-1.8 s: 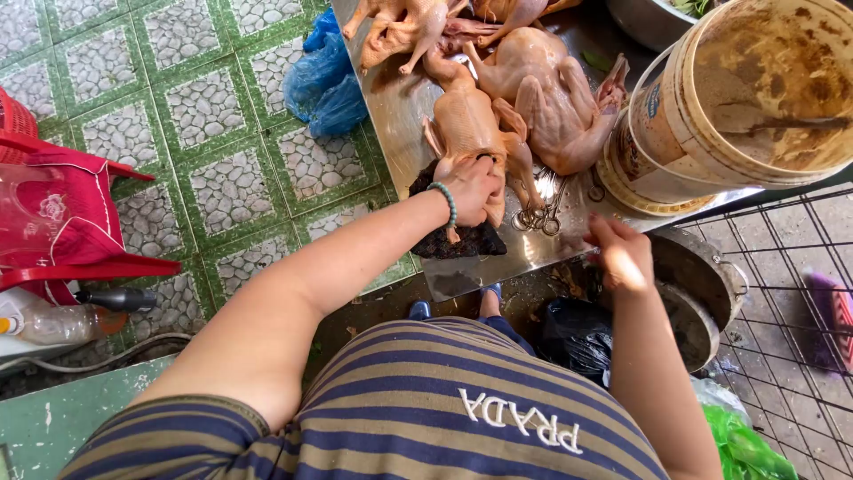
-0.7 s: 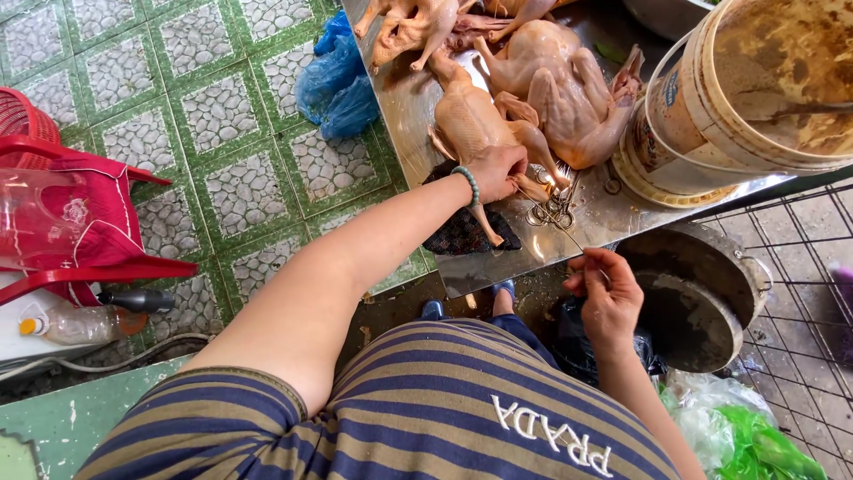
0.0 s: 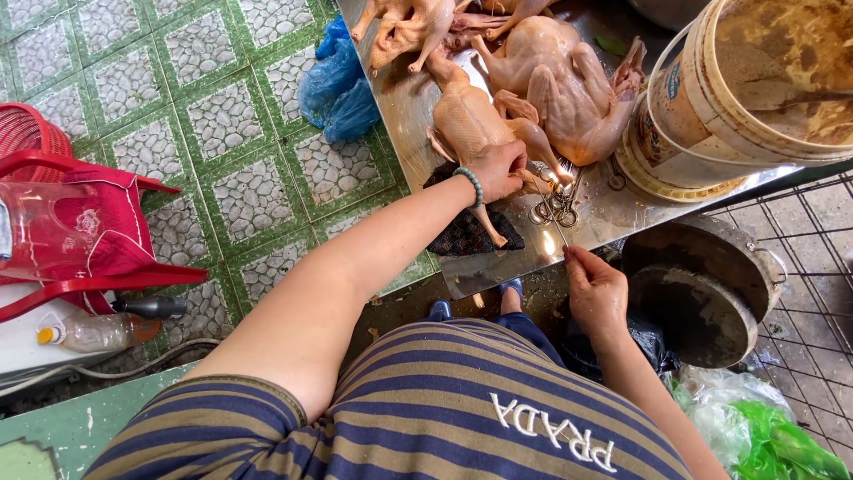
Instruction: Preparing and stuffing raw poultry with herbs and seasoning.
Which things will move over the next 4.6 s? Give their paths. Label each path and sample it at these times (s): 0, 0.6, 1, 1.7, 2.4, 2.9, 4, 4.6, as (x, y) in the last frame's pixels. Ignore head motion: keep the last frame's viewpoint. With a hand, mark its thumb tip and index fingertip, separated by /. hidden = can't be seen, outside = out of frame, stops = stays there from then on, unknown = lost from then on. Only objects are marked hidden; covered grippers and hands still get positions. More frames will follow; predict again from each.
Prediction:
metal trussing skewer: (558, 233) (537, 222) (537, 205) (552, 232) hidden hidden hidden hidden
left hand: (521, 180)/(517, 166) (520, 181)/(520, 173) (508, 163)/(517, 157) (517, 166)/(527, 163) (531, 169)/(529, 158) (523, 194)/(524, 184) (520, 183)/(517, 184) (523, 186)/(528, 182)
right hand: (566, 259)/(567, 253) (543, 237)/(532, 235) (541, 219)/(532, 220) (559, 240)/(569, 252) (533, 195)/(525, 212) (540, 208)/(532, 211) stops

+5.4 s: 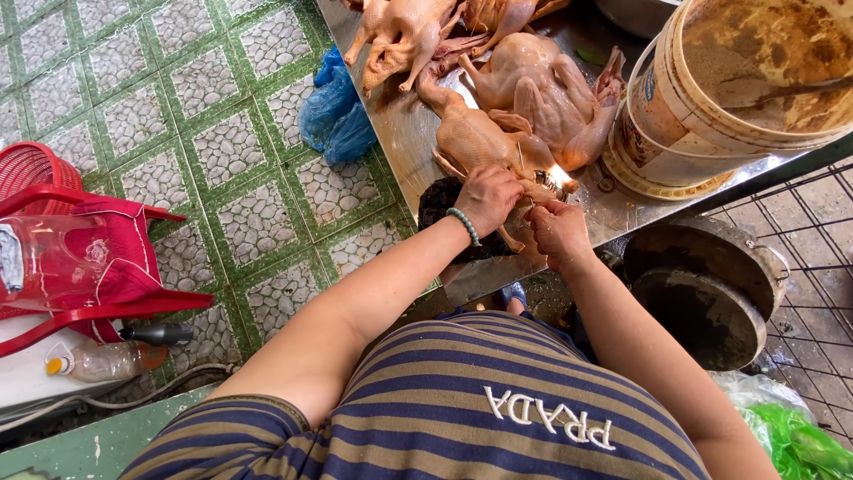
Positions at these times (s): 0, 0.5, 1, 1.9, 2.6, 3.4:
metal trussing skewer: hidden (531, 204) (535, 223) (539, 237) (527, 217) hidden
left hand: (517, 196)/(520, 190) (492, 160)/(494, 163) (493, 169)/(503, 167) (498, 162)/(502, 158) (497, 173)/(504, 142) (513, 180)/(519, 170)
right hand: (531, 212)/(525, 217) (532, 213)/(525, 218) (545, 231)/(545, 226) (541, 240)/(537, 248) (537, 211)/(534, 214) (520, 157)/(521, 150)

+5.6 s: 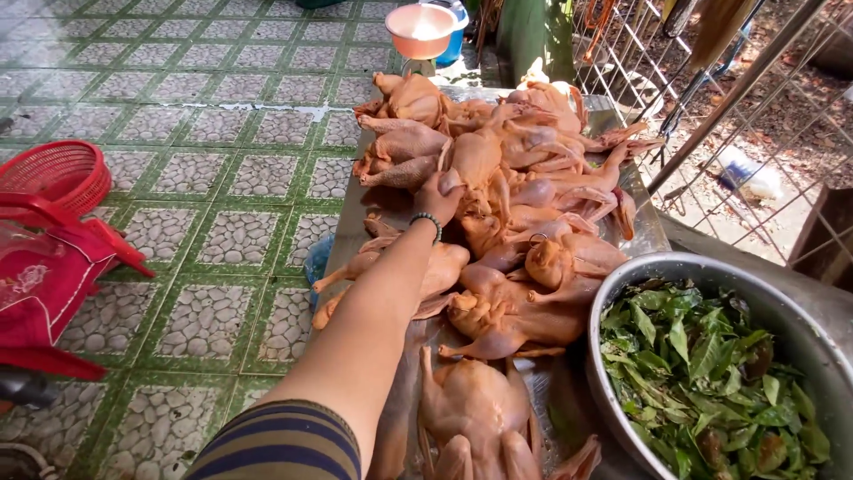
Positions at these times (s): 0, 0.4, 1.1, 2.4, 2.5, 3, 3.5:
raw whole duck: (476, 157) (474, 207) stops
raw whole duck: (429, 269) (429, 269) (430, 308) (398, 414) (404, 399) (400, 386) (408, 345)
left hand: (463, 188)/(448, 173) (464, 225)/(453, 187) (390, 331)/(391, 305) (384, 425)/(387, 370) (386, 411)/(391, 372) (402, 347)/(383, 333) (427, 304)/(432, 289)

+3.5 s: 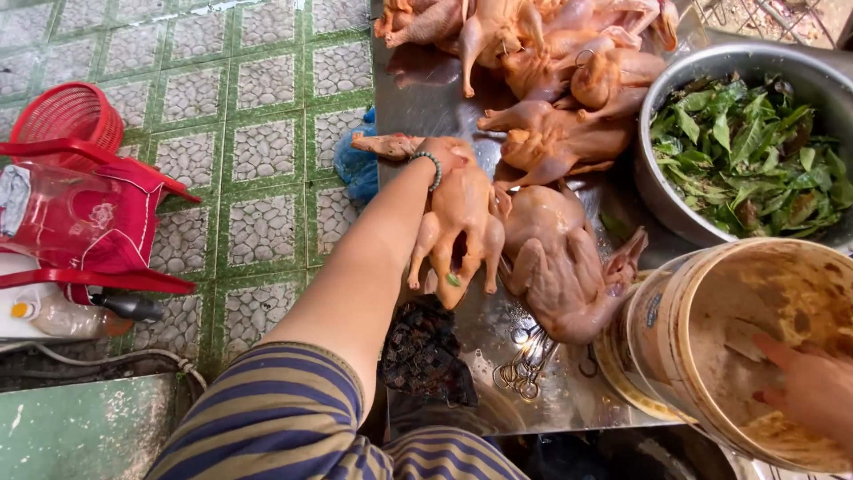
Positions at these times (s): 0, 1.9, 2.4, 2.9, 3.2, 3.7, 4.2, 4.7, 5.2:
raw whole duck: (458, 200) (473, 221) (468, 220) (472, 220) (456, 217) (456, 223) (482, 224) stops
long metal spoon: (760, 349) hidden (491, 307) (736, 312) (777, 352) (768, 333) (770, 309) (475, 300) hidden
left hand: (465, 162)/(466, 148) (465, 264)/(490, 243) (463, 260)/(492, 244) (461, 265)/(491, 247) (452, 263)/(480, 246) (447, 269)/(474, 251) (473, 262)/(497, 246) (467, 265)/(491, 250) (477, 283)/(451, 230)

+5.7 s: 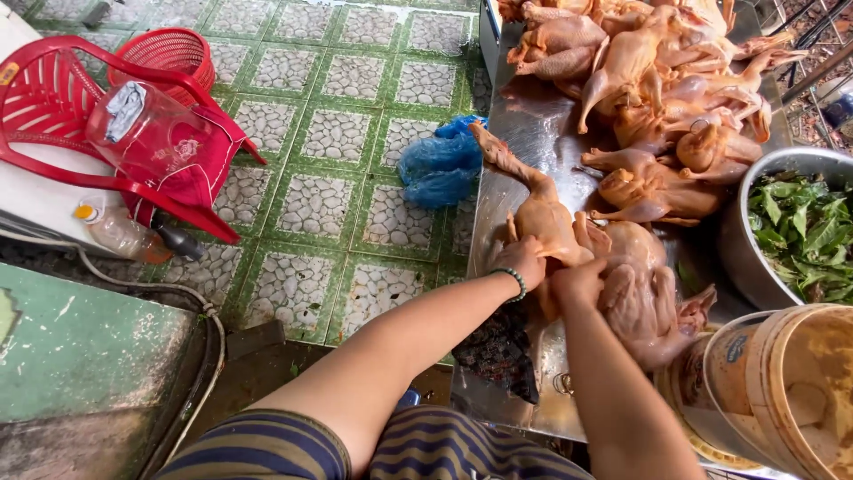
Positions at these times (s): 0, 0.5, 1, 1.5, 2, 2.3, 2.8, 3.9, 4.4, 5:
raw whole duck: (546, 227) (567, 218) (587, 183) (577, 196) (534, 204) (534, 204) (525, 208) (505, 226) (505, 224) (547, 230)
handful of green leaves: hidden hidden hidden hidden hidden hidden hidden hidden (791, 250) (700, 230)
left hand: (539, 259)/(531, 246) (590, 217)/(581, 245) (605, 178)/(587, 171) (554, 225)/(554, 228) (531, 235)/(519, 212) (528, 237)/(519, 220) (514, 242)/(510, 213) (493, 264)/(483, 240) (491, 260)/(484, 239) (544, 262)/(535, 240)
right hand: (564, 266)/(602, 253) (551, 184)/(561, 172) (590, 242)/(592, 233) (604, 202)/(605, 181) (507, 305)/(506, 288) (449, 306)/(456, 281) (501, 297)/(498, 290) (723, 288)/(696, 246) (816, 264)/(794, 245) (721, 238)/(718, 224)

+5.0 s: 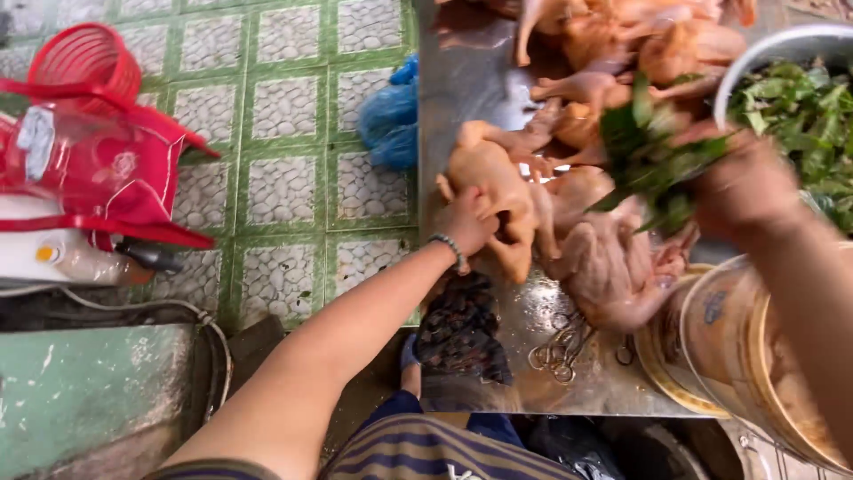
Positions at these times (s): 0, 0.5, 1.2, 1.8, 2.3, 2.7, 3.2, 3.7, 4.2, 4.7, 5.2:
metal trussing skewer: hidden hidden hidden hidden hidden hidden (553, 413) (539, 394) (515, 400) (515, 348) (511, 297)
handful of green leaves: (653, 157) hidden hidden (488, 221) (488, 221) (488, 221) hidden hidden hidden hidden hidden
single green leaf: hidden (667, 96) (667, 96) (675, 165) hidden hidden hidden hidden hidden hidden hidden
left hand: (490, 221)/(479, 197) (482, 229)/(474, 215) (460, 244)/(465, 224) (483, 242)/(470, 215) (475, 263)/(477, 258) (480, 255)/(492, 256) (500, 258)/(502, 255) (497, 253)/(504, 261) (512, 249)/(522, 234) (515, 250)/(520, 234) (513, 250)/(515, 242)
right hand: (676, 166)/(670, 150) (480, 231)/(479, 216) (464, 244)/(471, 237) (668, 201)/(664, 192) unknown

